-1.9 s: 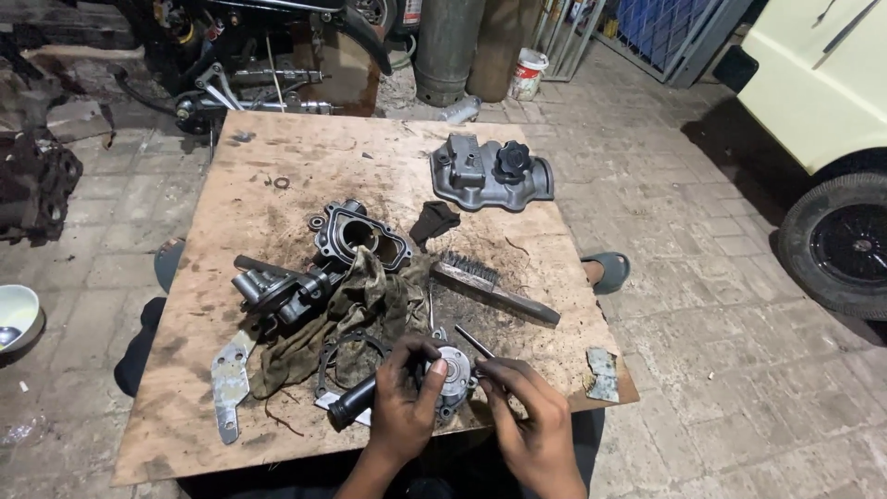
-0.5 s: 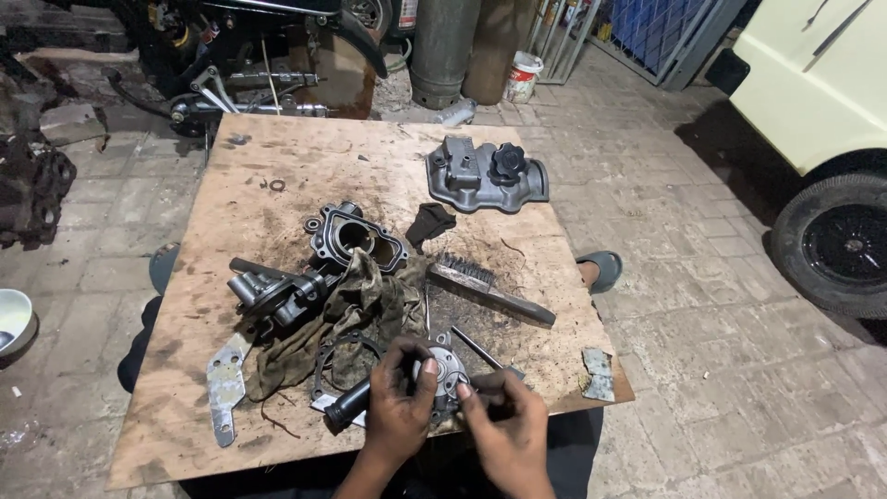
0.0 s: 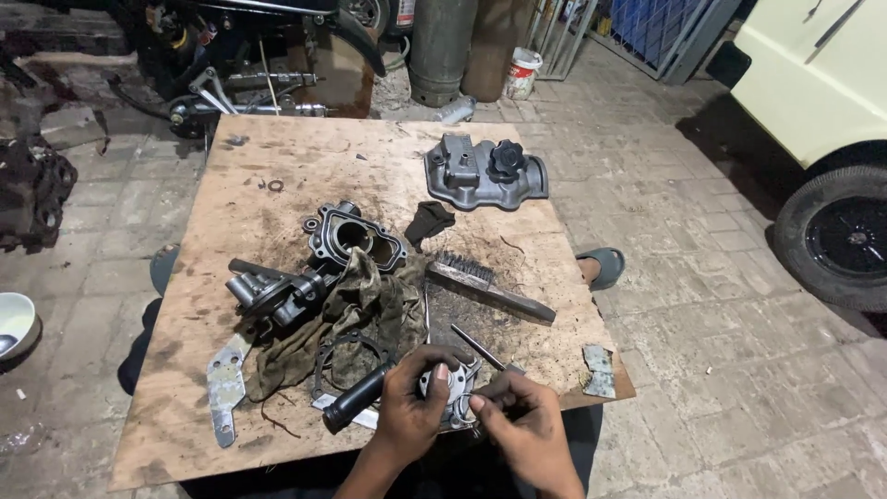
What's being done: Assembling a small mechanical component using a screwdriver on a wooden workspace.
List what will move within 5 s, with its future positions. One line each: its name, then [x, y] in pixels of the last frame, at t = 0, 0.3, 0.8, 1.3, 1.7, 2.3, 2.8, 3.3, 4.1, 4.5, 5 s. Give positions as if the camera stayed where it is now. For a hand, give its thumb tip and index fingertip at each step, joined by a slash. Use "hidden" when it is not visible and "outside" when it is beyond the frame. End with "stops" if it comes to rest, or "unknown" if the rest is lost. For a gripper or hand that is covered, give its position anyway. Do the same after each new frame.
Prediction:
water pump with round silver flange and black pipe: [442, 385] [442, 385] [444, 384] [445, 383] [446, 380] [444, 378] [445, 375] [450, 371] stops
wire ring clamp: [463, 403] [459, 406] [468, 402] [464, 401] [456, 396] [456, 391] [467, 374] [481, 354] [468, 379] [472, 385] [448, 382]
left hand: [446, 368]/[458, 367] [443, 364]/[462, 358] [444, 364]/[462, 356] [442, 362]/[462, 353] [435, 372]/[460, 347] [430, 375]/[460, 345] [427, 374]/[450, 339] [456, 382]/[448, 337] [470, 389]/[449, 325] [456, 399]/[448, 324] [453, 400]/[438, 320]
right hand: [469, 398]/[484, 414] [470, 391]/[476, 409] [480, 382]/[483, 407] [470, 424]/[473, 397] [445, 420]/[468, 392] [440, 408]/[467, 376] [453, 398]/[479, 368] [486, 380]/[494, 347] [472, 393]/[472, 396] [484, 401]/[483, 397] [443, 407]/[453, 393]

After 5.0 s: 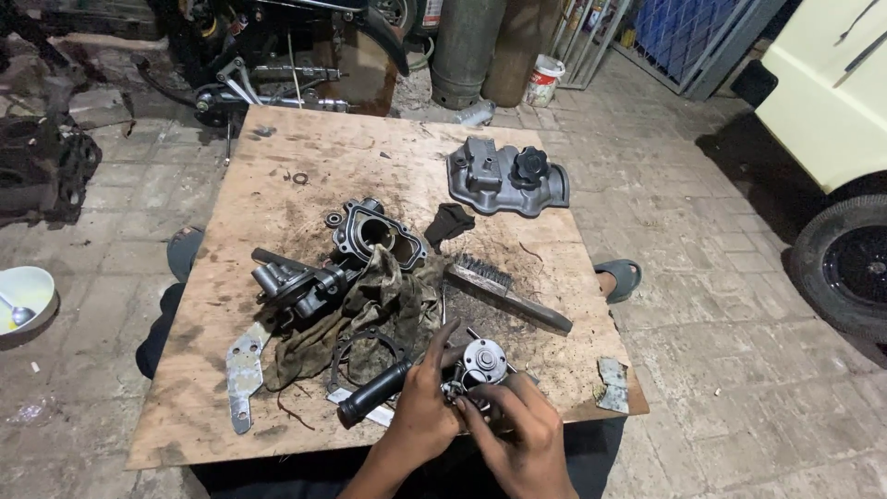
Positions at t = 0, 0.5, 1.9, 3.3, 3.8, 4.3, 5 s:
wire ring clamp: [468, 384] hidden hidden hidden hidden hidden [477, 352]
left hand: [470, 402]/[459, 322] [469, 388]/[440, 307] [477, 391]/[437, 308] [485, 401]/[445, 307] [487, 402]/[443, 309] [482, 405]/[441, 307] [488, 400]/[447, 312]
right hand: [462, 408]/[473, 395] [452, 423]/[444, 414] [443, 389]/[438, 358] [443, 388]/[446, 336] [442, 374]/[446, 348] [440, 379]/[446, 372] [450, 370]/[456, 340]

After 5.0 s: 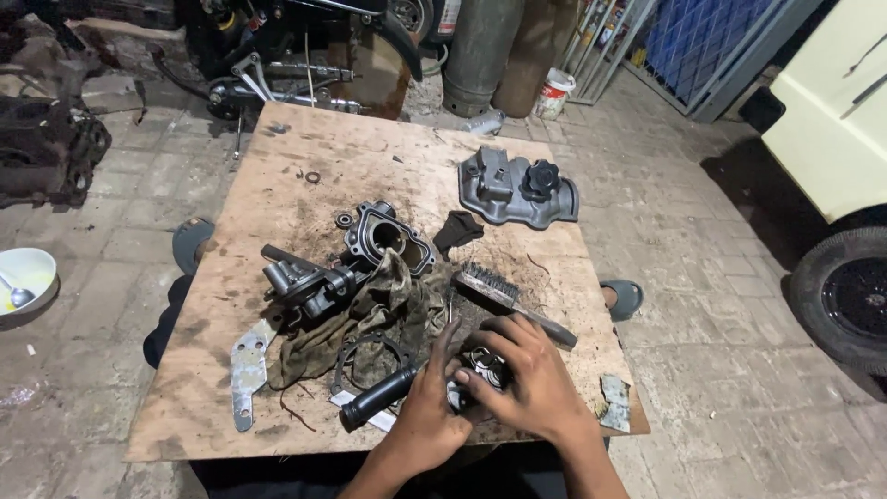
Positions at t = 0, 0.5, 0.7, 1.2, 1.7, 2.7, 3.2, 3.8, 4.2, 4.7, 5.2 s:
wire ring clamp: [486, 360] [494, 352] [496, 356] [506, 358] [515, 370] [515, 370] [512, 364] [512, 373] [512, 372] [512, 371] [510, 398]
left hand: [494, 408]/[457, 318] [497, 407]/[456, 317] [490, 409]/[457, 319] [497, 407]/[459, 321] [496, 405]/[461, 321] [494, 406]/[463, 326] [495, 406]/[466, 327] [493, 409]/[472, 338] [489, 407]/[479, 363] stops
right hand: [460, 376]/[465, 347] [481, 369]/[487, 340] [499, 372]/[497, 340] [517, 373]/[508, 348] [522, 383]/[519, 360] [534, 385]/[529, 360] [526, 386]/[523, 355] [519, 388]/[512, 353] [516, 388]/[511, 355] [527, 393]/[525, 365] [523, 419]/[518, 413]

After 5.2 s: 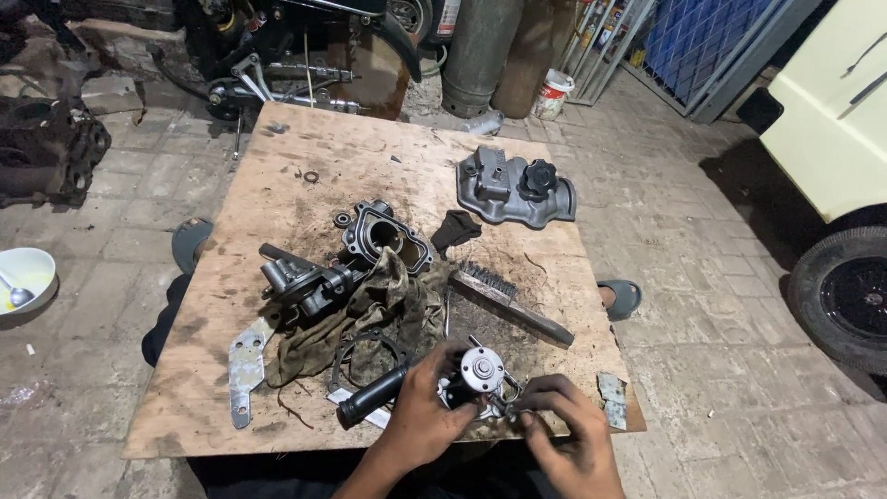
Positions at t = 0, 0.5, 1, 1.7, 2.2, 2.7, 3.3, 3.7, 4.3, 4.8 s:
thin metal screwdriver: [500, 367] [500, 367] [500, 367] [500, 367] [500, 367] [500, 367] [506, 370] [531, 359] hidden hidden
wire ring clamp: [507, 394] [493, 406] hidden hidden hidden hidden hidden hidden hidden hidden
right hand: [520, 415]/[515, 408] [489, 423]/[491, 402] [507, 448]/[506, 446] [497, 415]/[498, 400] [507, 401]/[507, 372] [471, 444]/[489, 365] [523, 401]/[529, 380] [554, 396]/[557, 388] [541, 450]/[543, 429] [550, 415]/[542, 408]

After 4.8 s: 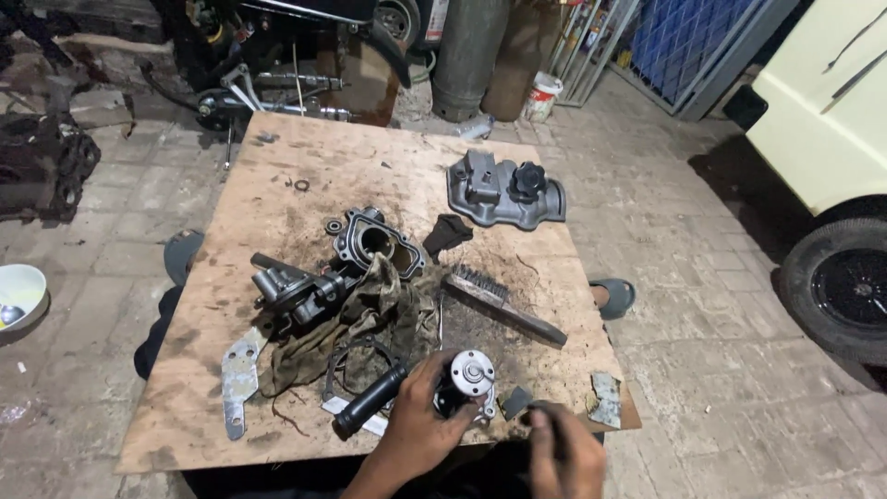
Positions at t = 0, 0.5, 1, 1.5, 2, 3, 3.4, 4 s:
thin metal screwdriver: hidden [543, 354] [505, 411] [509, 389] [495, 393] [520, 386] [543, 392] [482, 407]
right hand: [542, 414]/[535, 407] [538, 400]/[526, 405] [521, 442]/[513, 434] [517, 432]/[510, 423] [512, 430]/[508, 413] [524, 426]/[511, 412] [536, 429]/[522, 410] [535, 415]/[524, 415]

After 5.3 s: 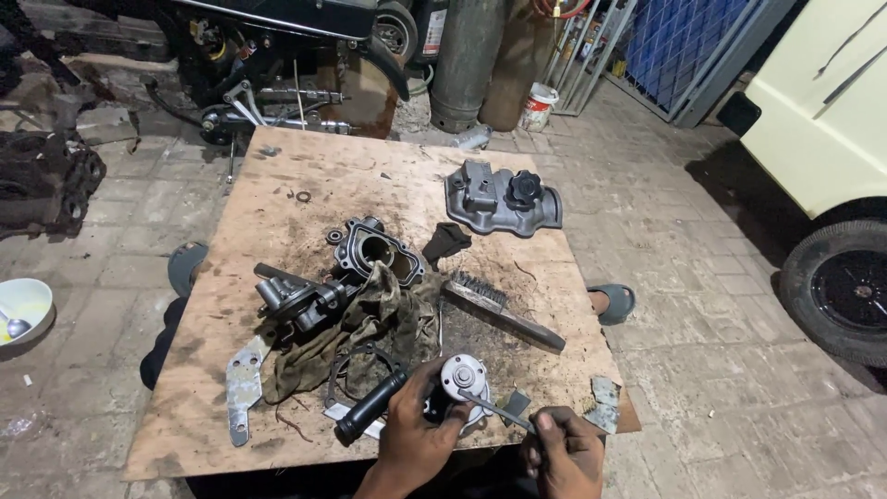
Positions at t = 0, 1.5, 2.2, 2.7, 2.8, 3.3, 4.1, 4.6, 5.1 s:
right hand: [539, 411]/[530, 426] [546, 426]/[537, 421] [544, 418]/[539, 416] [546, 418]/[542, 413] [544, 417]/[540, 411] [555, 423]/[552, 416] [551, 424]/[548, 416] stops

